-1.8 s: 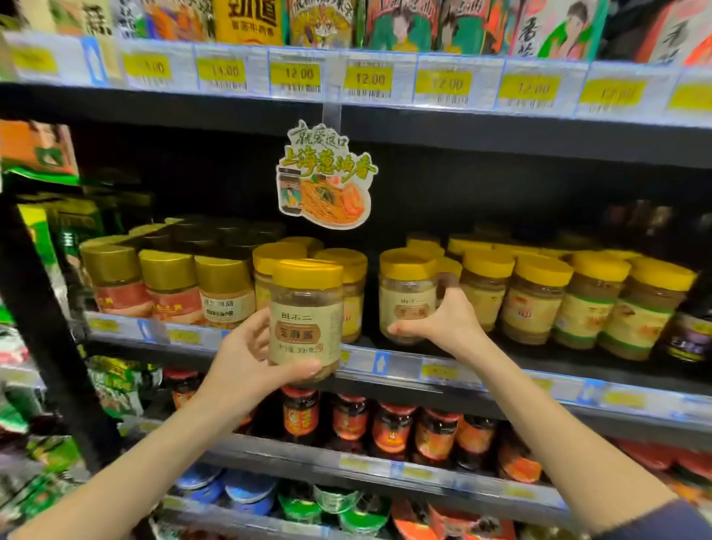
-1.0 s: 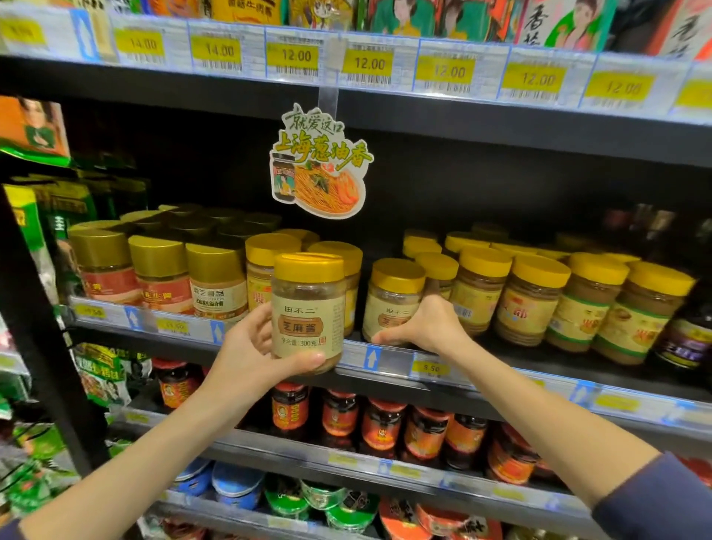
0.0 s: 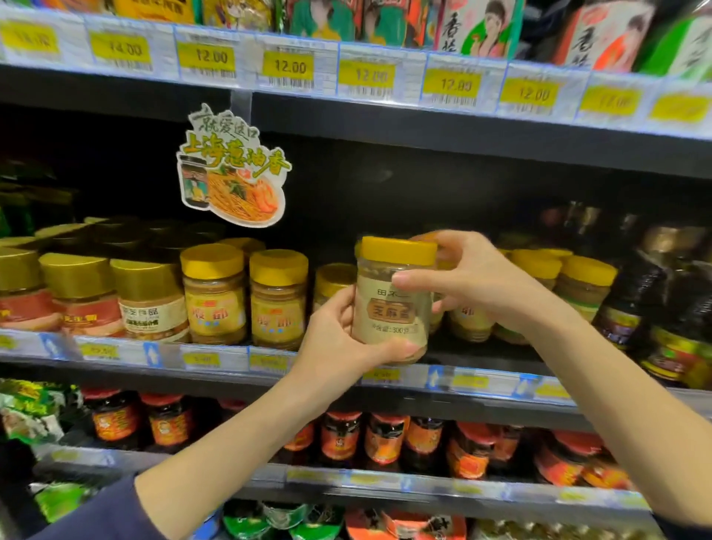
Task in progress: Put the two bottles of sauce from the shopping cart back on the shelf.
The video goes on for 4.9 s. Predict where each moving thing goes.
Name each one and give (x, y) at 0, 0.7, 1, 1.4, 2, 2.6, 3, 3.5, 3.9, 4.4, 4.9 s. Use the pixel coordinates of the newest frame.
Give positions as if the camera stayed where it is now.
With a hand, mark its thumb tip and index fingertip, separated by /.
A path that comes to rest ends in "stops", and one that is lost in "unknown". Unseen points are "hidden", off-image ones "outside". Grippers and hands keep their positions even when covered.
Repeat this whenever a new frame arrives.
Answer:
sesame paste jar with cream label and yellow lid: (393, 298) (424, 273) (406, 309) (399, 317) (398, 316) (399, 322) (399, 322) hidden hidden hidden hidden
left hand: (413, 353)/(386, 294) (370, 357)/(362, 302) (313, 391)/(311, 344) (311, 395)/(308, 352) (306, 401)/(305, 353) (305, 431)/(311, 362) outside/(210, 485) unknown
right hand: (394, 280)/(392, 250) (434, 272)/(427, 223) (413, 315)/(408, 263) (405, 323)/(402, 270) (403, 322)/(411, 281) (412, 366)/(430, 314) outside/(366, 433) outside unknown

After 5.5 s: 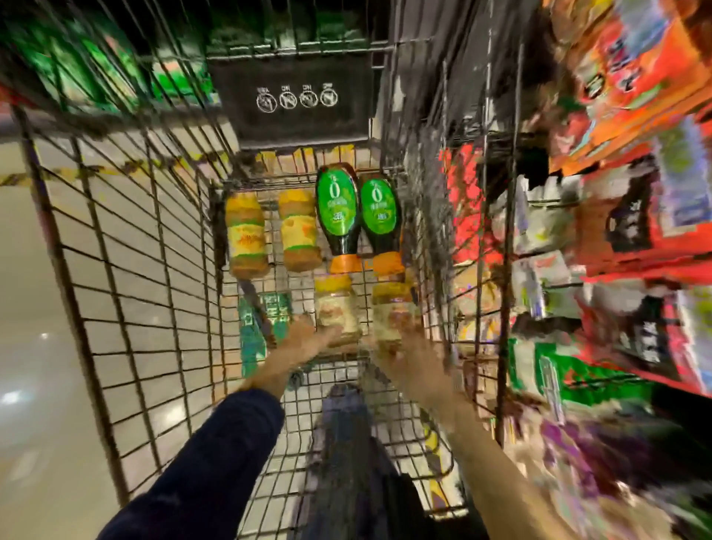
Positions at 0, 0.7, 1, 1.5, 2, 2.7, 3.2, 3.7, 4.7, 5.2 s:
sesame paste jar with cream label and yellow lid: (393, 315) (392, 312) (392, 316) (379, 314) (363, 280) hidden hidden hidden hidden hidden
sesame paste jar with cream label and yellow lid: (336, 310) (337, 309) (316, 309) (289, 313) (249, 314) hidden hidden hidden hidden hidden
left hand: (350, 323)/(313, 317) (355, 331)/(348, 319) (329, 327)/(321, 313) (304, 333)/(295, 317) (271, 363)/(246, 307) unknown
right hand: (372, 349)/(384, 319) (380, 339)/(399, 311) (386, 337)/(393, 329) (358, 337)/(378, 324) (349, 326)/(361, 303) unknown

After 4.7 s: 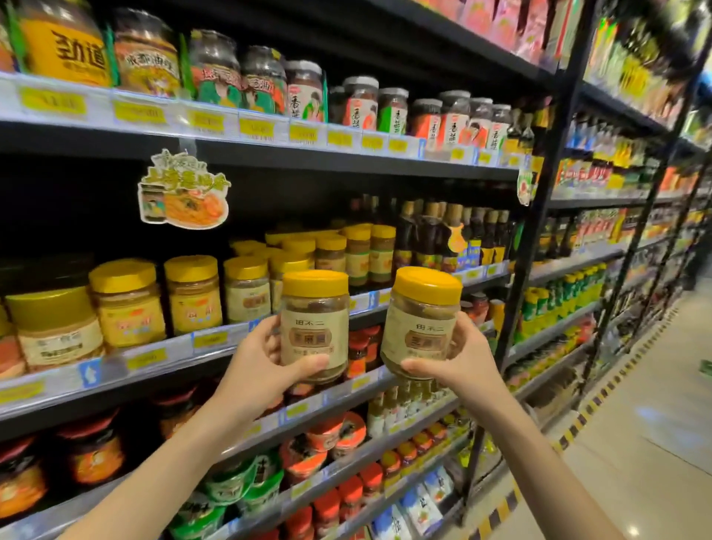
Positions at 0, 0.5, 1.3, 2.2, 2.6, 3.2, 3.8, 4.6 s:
sesame paste jar with cream label and yellow lid: (421, 323) (365, 253) (330, 276) hidden hidden (327, 277) stops
sesame paste jar with cream label and yellow lid: (315, 325) (290, 264) (287, 264) (331, 261) (371, 247) (372, 250) (364, 269) hidden
left hand: (326, 360)/(303, 312) (302, 294)/(281, 260) (310, 288)/(275, 261) (350, 283)/(315, 260) (388, 269)/(350, 242) (360, 303)/(318, 274) (346, 323)/(303, 298) (269, 354)/(228, 314)
right hand: (398, 363)/(422, 309) (351, 283)/(368, 248) (333, 303)/(327, 285) (351, 234)/(342, 224) (379, 238)/(360, 229) (374, 248)/(358, 232) (370, 269)/(349, 251) (340, 284)/(334, 244)

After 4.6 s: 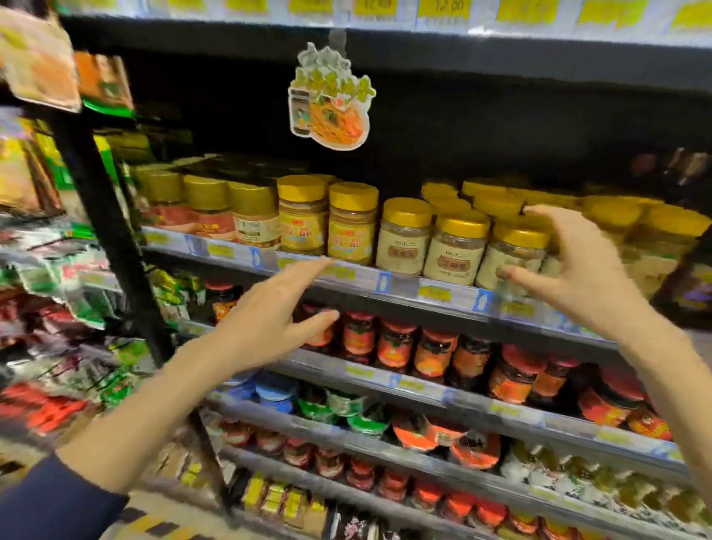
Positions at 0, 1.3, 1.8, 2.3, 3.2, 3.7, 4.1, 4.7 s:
left hand: (347, 312)/(341, 251) outside outside outside outside outside outside outside
right hand: (506, 273)/(528, 211) outside outside outside outside outside outside outside

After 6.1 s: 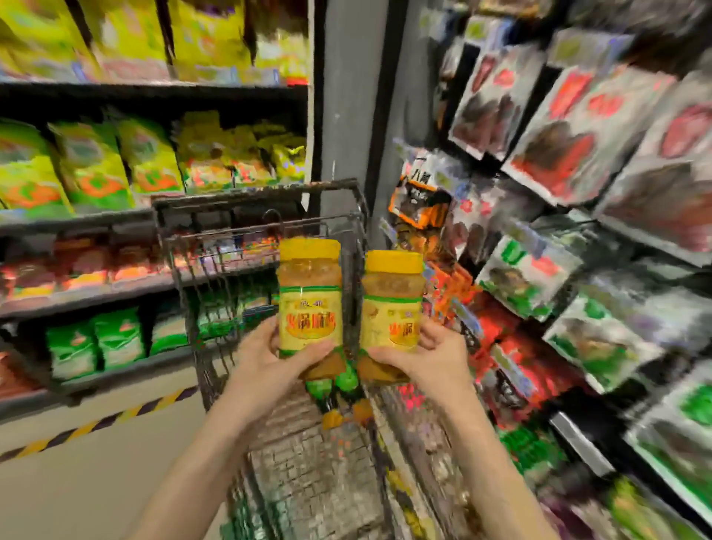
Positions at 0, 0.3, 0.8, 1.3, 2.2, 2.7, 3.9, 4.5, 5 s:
tall hot pot sauce jar with yellow-green label: (310, 307) (560, 339) hidden hidden hidden hidden hidden hidden hidden
tall hot pot sauce jar with yellow-green label: (390, 315) outside hidden hidden hidden hidden hidden hidden hidden
left hand: (332, 347)/(320, 318) (578, 433)/(558, 366) unknown
right hand: (366, 359)/(386, 327) (687, 494)/outside unknown

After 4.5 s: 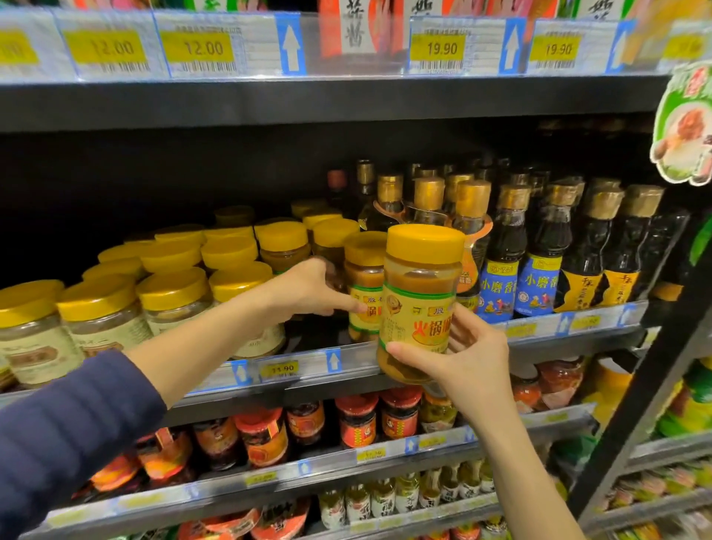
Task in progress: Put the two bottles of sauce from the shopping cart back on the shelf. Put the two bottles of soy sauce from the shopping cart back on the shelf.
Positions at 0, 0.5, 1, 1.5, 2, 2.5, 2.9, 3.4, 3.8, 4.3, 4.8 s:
tall hot pot sauce jar with yellow-green label: (418, 303) (335, 281) (322, 267) (309, 277) (311, 294) (310, 294) (309, 292) (309, 301) (309, 301) hidden hidden
left hand: (369, 306)/(353, 278) (363, 249)/(337, 217) (346, 228)/(333, 201) (325, 261)/(326, 221) (323, 286)/(321, 233) (325, 283)/(325, 226) (323, 284)/(332, 215) (248, 420)/(267, 346) outside unknown
right hand: (387, 351)/(414, 301) (300, 325)/(332, 284) (290, 319)/(336, 258) (340, 360)/(353, 307) (352, 376)/(359, 332) (359, 377)/(362, 338) (366, 379)/(366, 335) (375, 401)/(361, 336) outside/(242, 469) outside unknown

